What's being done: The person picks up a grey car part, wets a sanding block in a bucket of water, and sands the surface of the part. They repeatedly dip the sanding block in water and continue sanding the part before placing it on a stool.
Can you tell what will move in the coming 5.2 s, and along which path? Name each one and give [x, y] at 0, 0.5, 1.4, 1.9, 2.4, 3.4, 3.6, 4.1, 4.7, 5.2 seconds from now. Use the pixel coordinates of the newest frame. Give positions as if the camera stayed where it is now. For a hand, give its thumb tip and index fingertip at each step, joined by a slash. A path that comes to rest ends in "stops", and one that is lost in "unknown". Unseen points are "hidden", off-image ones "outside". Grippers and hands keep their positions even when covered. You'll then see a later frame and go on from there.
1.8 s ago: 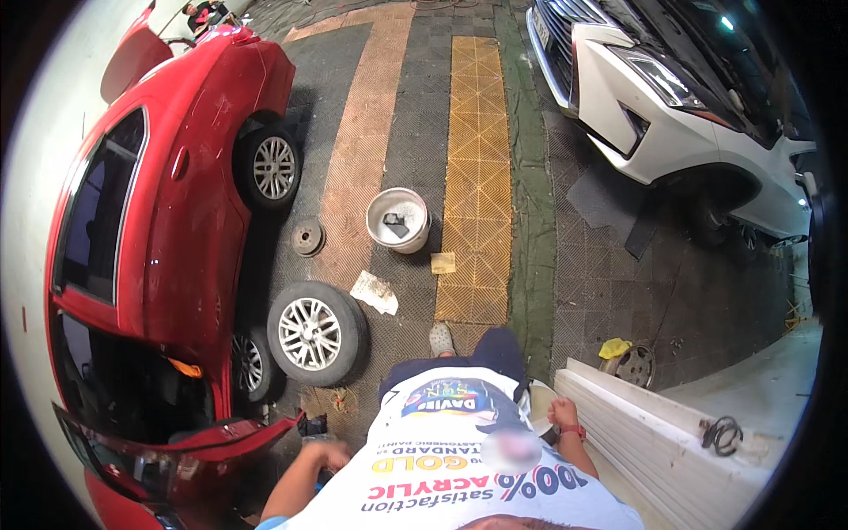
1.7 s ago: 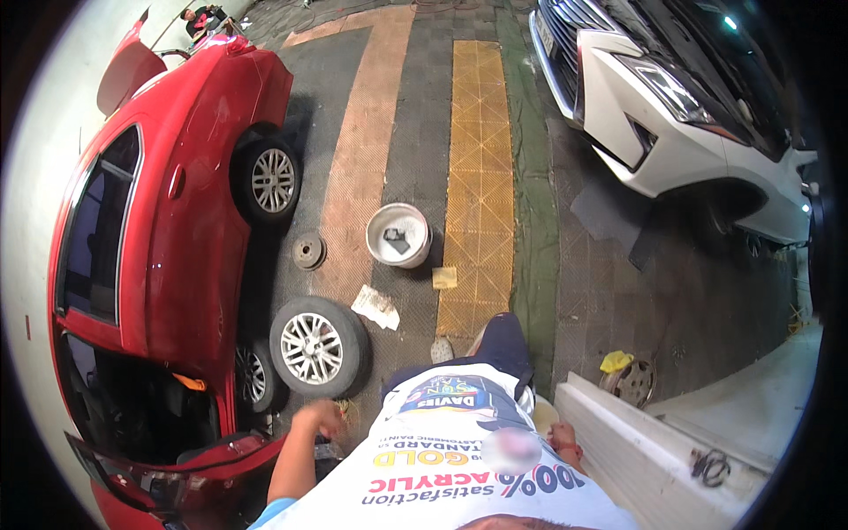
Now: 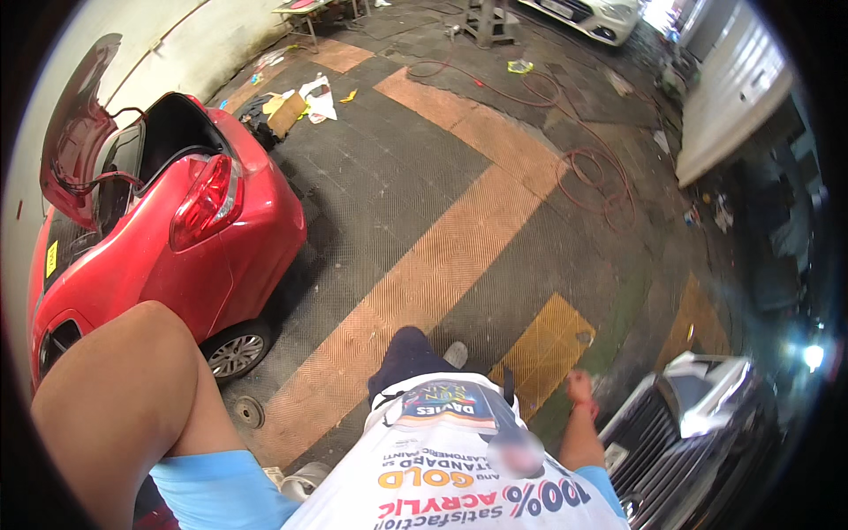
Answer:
whitish paper sheet: hidden hidden outside outside outside outside outside outside outside [285, 6]
right hand: [560, 374]/[563, 374] [529, 192]/[534, 193] [516, 13]/[519, 15] [495, 7]/[496, 11] [488, 2]/[490, 6] outside outside outside outside outside

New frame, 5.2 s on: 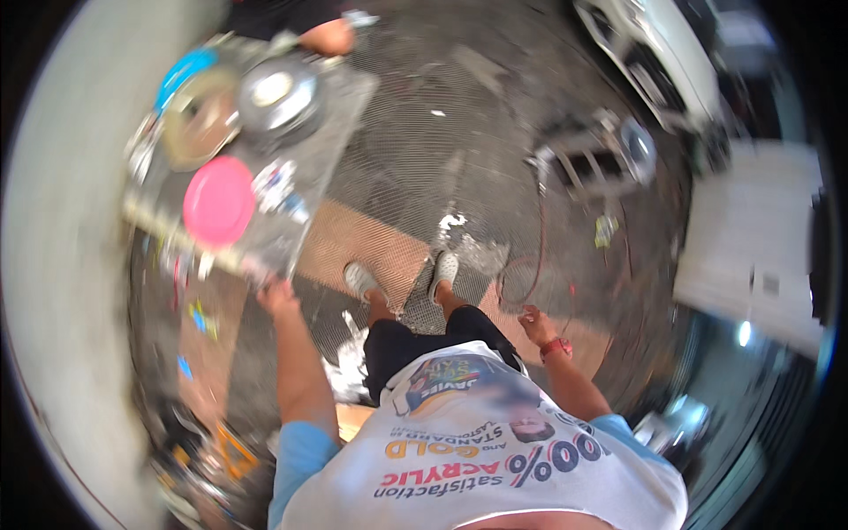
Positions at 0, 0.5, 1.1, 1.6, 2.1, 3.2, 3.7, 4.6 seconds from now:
grey car part with emblem: [637, 148] [637, 148] [637, 148] [637, 148] [639, 156] [659, 195] [605, 314] [554, 412]
grey plastic stool: [594, 160] [594, 160] [594, 160] [594, 160] [594, 160] [613, 158] [625, 195] [627, 318]
left hand: [274, 273]/[271, 275] [354, 274]/[350, 276] [569, 207]/[555, 199] [605, 154]/[588, 153] [616, 131]/[599, 131] [636, 149]/[622, 150] [656, 196]/[638, 182] [661, 327]/[646, 319]
right hand: [521, 319]/[526, 307] [474, 412]/[475, 410] [587, 322]/[585, 320] [626, 239]/[619, 242] [642, 165]/[633, 172] [657, 205]/[651, 209] [605, 320]/[599, 330] [557, 419]/[550, 424]

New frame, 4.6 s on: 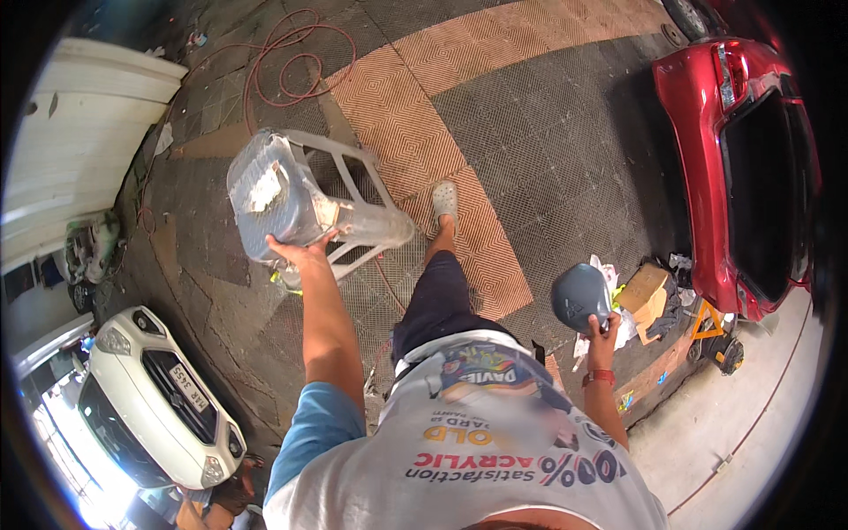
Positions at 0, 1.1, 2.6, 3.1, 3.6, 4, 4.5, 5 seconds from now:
grey car part with emblem: [580, 297] [634, 13] outside hidden outside outside outside outside
left hand: [267, 237]/[287, 231] outside unknown
right hand: [593, 317]/[603, 315] [641, 25]/[647, 36] outside unknown

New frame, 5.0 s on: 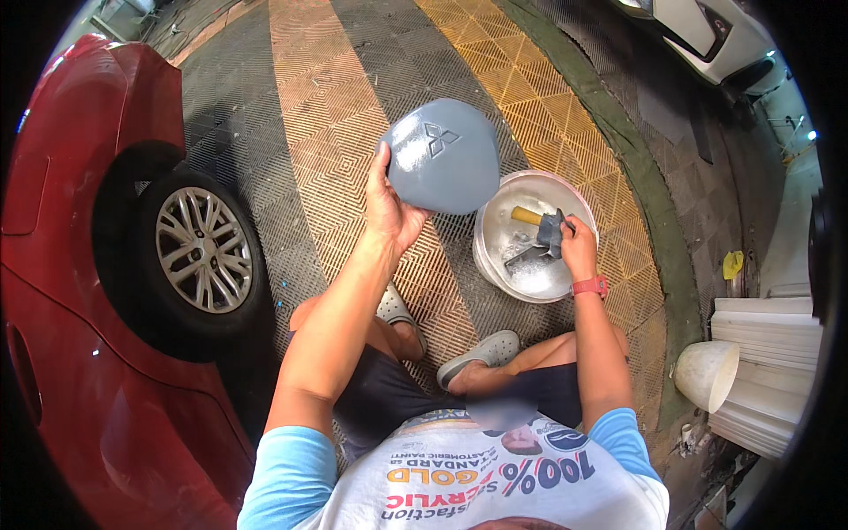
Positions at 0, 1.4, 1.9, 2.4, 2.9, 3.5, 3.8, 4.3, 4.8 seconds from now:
grey car part with emblem: [440, 156] [425, 139] [400, 124] [409, 128] [402, 128] [384, 130] [385, 131] [393, 130] [384, 127]
curled yellow-backed sandpaper: [541, 224] hidden hidden hidden hidden hidden hidden [527, 211] [541, 217]
dark sandpaper piece: hidden [555, 240] [536, 243] [548, 230] hidden hidden hidden hidden hidden
left hand: [378, 145]/[423, 142] [377, 188]/[393, 152] [333, 145]/[365, 122] [349, 136]/[389, 122] [347, 139]/[384, 124] [334, 143]/[366, 118] [334, 141]/[368, 116] [340, 138]/[375, 115] [340, 137]/[370, 113]
right hand: [565, 226]/[566, 220] [542, 244]/[559, 233] [559, 246]/[558, 234] [498, 258]/[500, 248] [515, 271]/[518, 264] [513, 262]/[516, 263] [506, 246]/[506, 239] [551, 211]/[548, 208] [570, 208]/[564, 222]

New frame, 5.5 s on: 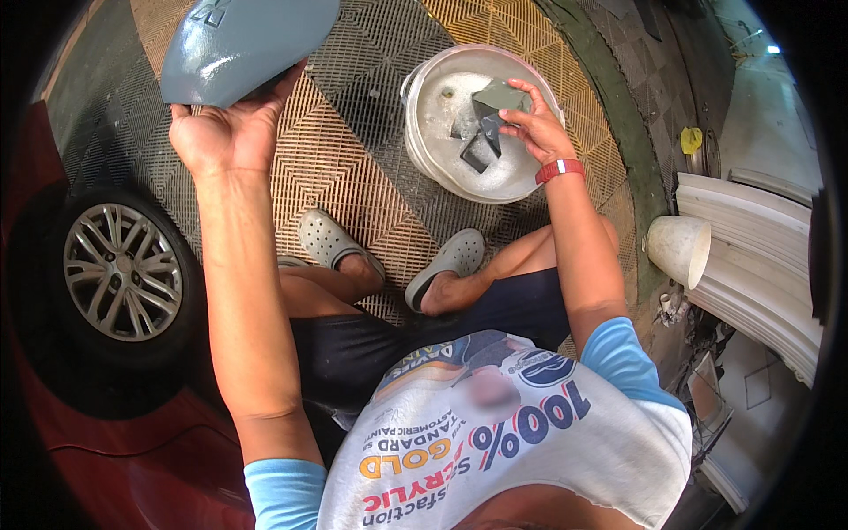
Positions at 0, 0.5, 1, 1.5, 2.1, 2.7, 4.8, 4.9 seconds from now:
grey car part with emblem: [249, 42] [255, 47] [261, 53] [274, 51] stops
dark sandpaper piece: [498, 101] [458, 95] [458, 95] [466, 98] [486, 104] [498, 122] stops
black sanding block: [480, 151] [487, 143] [460, 97] stops
right hand: [501, 106]/[507, 86] [505, 136]/[506, 127] [473, 161]/[478, 156] [475, 136]/[467, 121] [506, 106]/[500, 102] [434, 171]/[437, 151] [419, 138]/[417, 135] [421, 141]/[420, 137]

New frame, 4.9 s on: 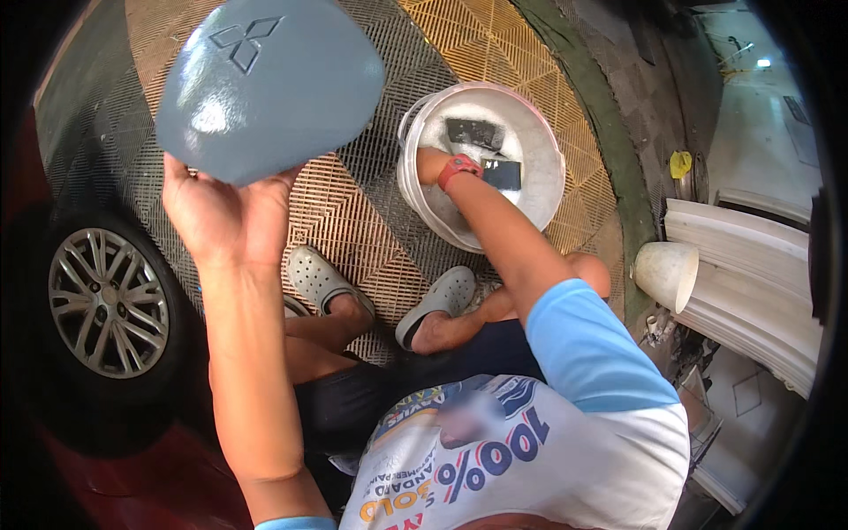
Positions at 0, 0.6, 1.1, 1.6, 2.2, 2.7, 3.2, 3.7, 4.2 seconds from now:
curled yellow-backed sandpaper: hidden [465, 178] [488, 156] [497, 147] [502, 144] [507, 145] stops
dark sandpaper piece: [501, 174] [501, 174] [497, 208] [496, 201] [491, 194] [463, 211] stops
left hand: [179, 134]/[226, 86] [178, 127]/[229, 78] [194, 114]/[248, 70] [190, 106]/[243, 59] [197, 107]/[246, 53] [196, 114]/[236, 68] unknown
right hand: [411, 171]/[411, 166] [461, 192]/[464, 184] [488, 164]/[476, 162] [497, 149]/[482, 147] [499, 145]/[491, 141] [508, 133]/[501, 137] [514, 141]/[509, 132] [521, 138]/[518, 127] [511, 128]/[519, 136]

